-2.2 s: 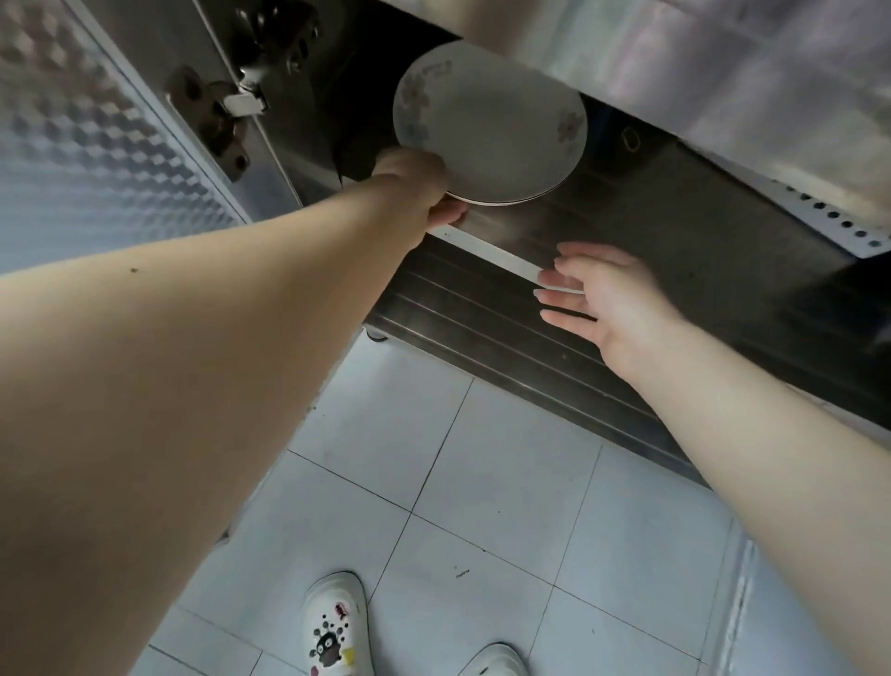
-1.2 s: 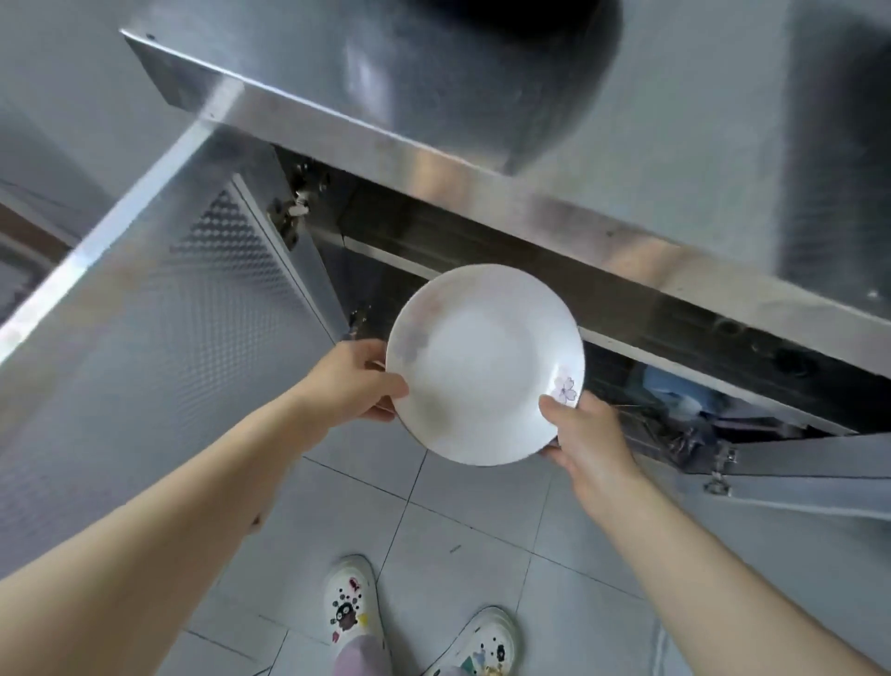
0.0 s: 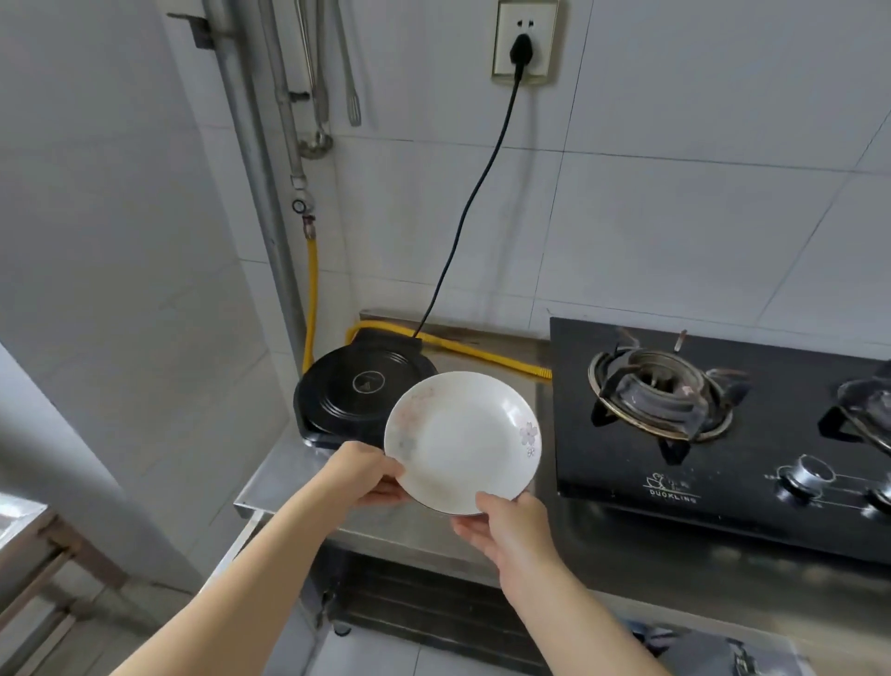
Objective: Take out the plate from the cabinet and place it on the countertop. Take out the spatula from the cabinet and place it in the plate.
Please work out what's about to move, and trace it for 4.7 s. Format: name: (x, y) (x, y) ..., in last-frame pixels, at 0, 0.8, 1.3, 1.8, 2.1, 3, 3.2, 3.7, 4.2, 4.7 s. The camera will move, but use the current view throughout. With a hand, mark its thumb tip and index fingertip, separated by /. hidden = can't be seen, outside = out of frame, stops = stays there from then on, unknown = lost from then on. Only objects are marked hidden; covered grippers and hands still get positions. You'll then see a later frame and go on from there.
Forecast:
white floral plate: (462, 442) (502, 382) (508, 403) (509, 399) stops
white perforated utensil basket: hidden hidden hidden hidden hidden hidden hidden (498, 509) (506, 493) (509, 510)
left hand: (401, 472)/(408, 469) (464, 378)/(468, 355) (473, 403)/(477, 388) (484, 400)/(489, 384) (484, 403)/(485, 386) (446, 604)/(448, 587) (457, 561)/(449, 563) (465, 486)/(464, 470) (463, 473)/(460, 450) (467, 486)/(463, 452)
right hand: (475, 502)/(481, 475) (512, 409)/(510, 407) (520, 427)/(518, 422) (516, 433)/(513, 437) (499, 450)/(498, 444) (503, 605)/(492, 598) (513, 578)/(503, 579) (536, 509)/(528, 506) (527, 496)/(532, 478) (528, 527)/(533, 524)

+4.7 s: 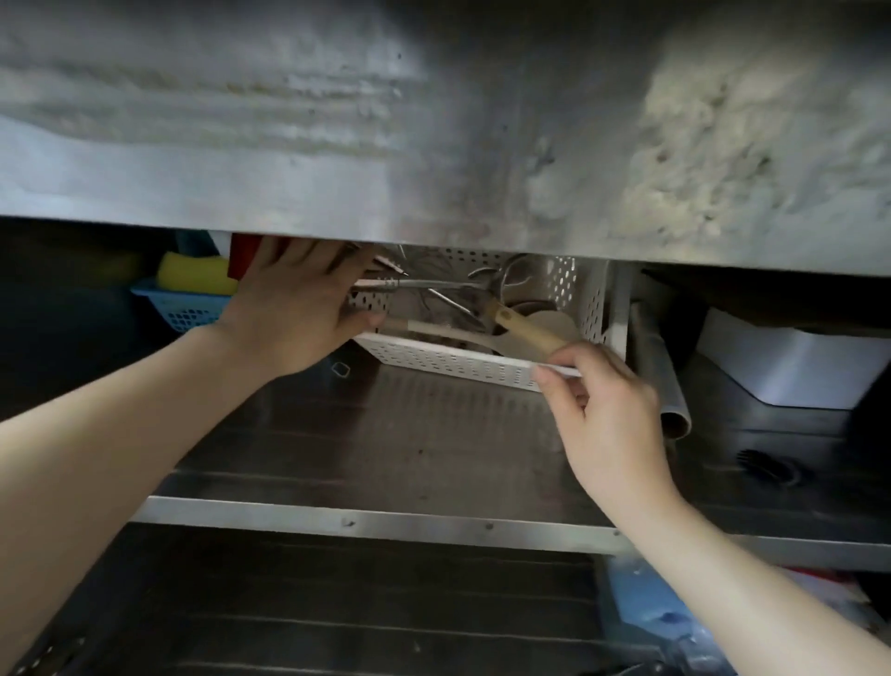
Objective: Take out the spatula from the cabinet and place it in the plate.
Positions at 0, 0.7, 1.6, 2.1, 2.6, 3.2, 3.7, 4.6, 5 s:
metal spatula: (452, 286) (472, 284) (463, 260) hidden hidden hidden hidden outside (475, 11)
white perforated utensil basket: (487, 318) (488, 321) (483, 313) (467, 328) hidden hidden hidden hidden hidden
left hand: (381, 312)/(367, 241) (380, 284)/(369, 267) (388, 269)/(379, 260) (420, 306)/(410, 311) (450, 413)/(424, 456) unknown
right hand: (538, 368)/(546, 368) (555, 374)/(561, 378) (555, 322)/(556, 267) (544, 339)/(527, 332) (526, 432)/(486, 439) unknown

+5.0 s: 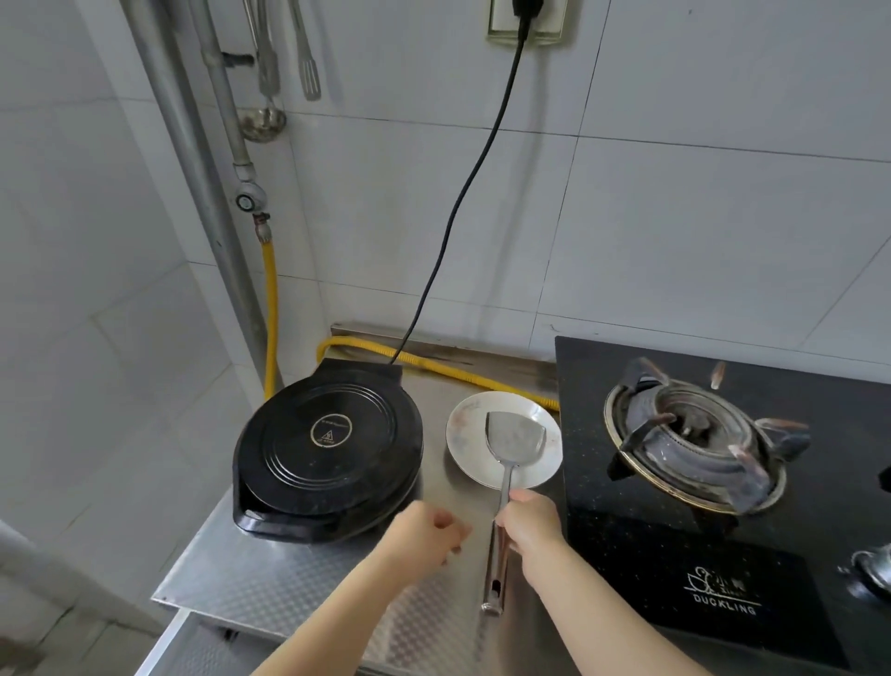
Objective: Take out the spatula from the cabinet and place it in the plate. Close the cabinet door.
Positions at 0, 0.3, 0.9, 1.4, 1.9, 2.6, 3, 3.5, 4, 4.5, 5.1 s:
metal cabinet door: (202, 650) (202, 650) (202, 650) (202, 650) (202, 650) (202, 650) outside outside outside outside (354, 675)
left hand: (464, 521)/(462, 541) (323, 428)/(315, 408) (298, 471)/(248, 417) (301, 482)/(250, 427) (306, 488)/(250, 433) (124, 639)/(122, 594) outside outside outside outside/(346, 652) outside
right hand: (510, 522)/(500, 515) (475, 474)/(477, 443) (348, 479)/(414, 418) (362, 494)/(424, 433) (365, 498)/(428, 438) (185, 597)/(154, 596) outside outside outside outside outside

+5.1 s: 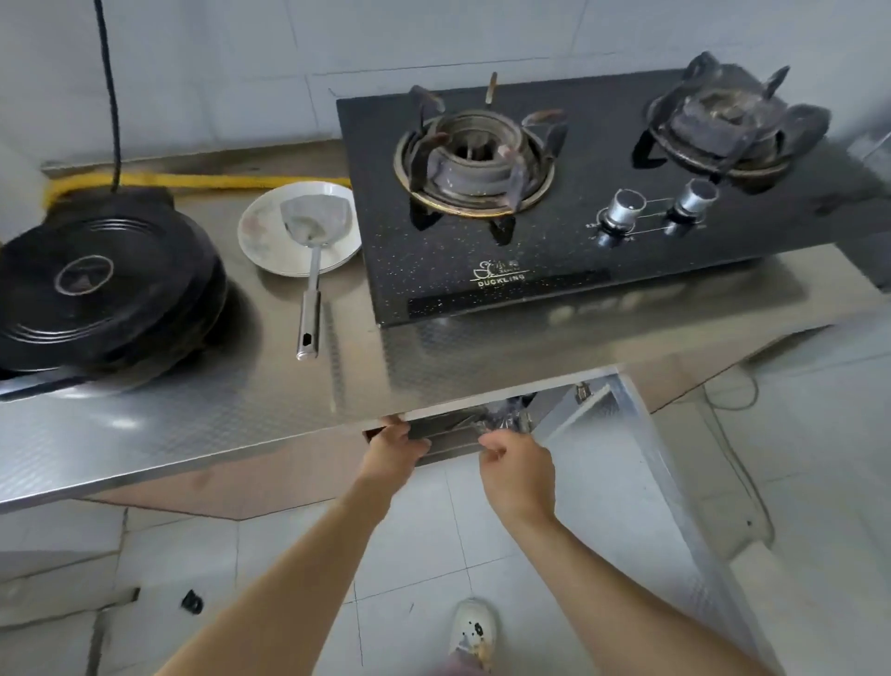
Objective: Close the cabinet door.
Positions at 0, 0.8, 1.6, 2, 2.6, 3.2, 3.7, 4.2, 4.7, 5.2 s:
metal spatula: (315, 266) (315, 266) (315, 266) (315, 266) (315, 266) (315, 266) (315, 266) (315, 266) (293, 264) (304, 263)
metal cabinet door: (640, 509) (647, 514) (492, 466) (470, 450) (472, 429) (461, 430) stops
left hand: (420, 447)/(413, 430) (635, 495)/(643, 440) (453, 454)/(426, 377) (414, 470)/(391, 367) (388, 430)/(380, 346) (385, 441)/(378, 352) (260, 350)/(263, 334) (128, 266)/(145, 250) (128, 293)/(136, 257) (150, 283)/(158, 251)
right hand: (498, 452)/(479, 435) (695, 536)/(706, 535) (466, 431)/(480, 447) (447, 378)/(463, 411) (441, 370)/(443, 384) (445, 380)/(442, 410) (393, 312)/(381, 338) (280, 269)/(288, 273) (266, 336)/(314, 289) (312, 342)/(325, 311)

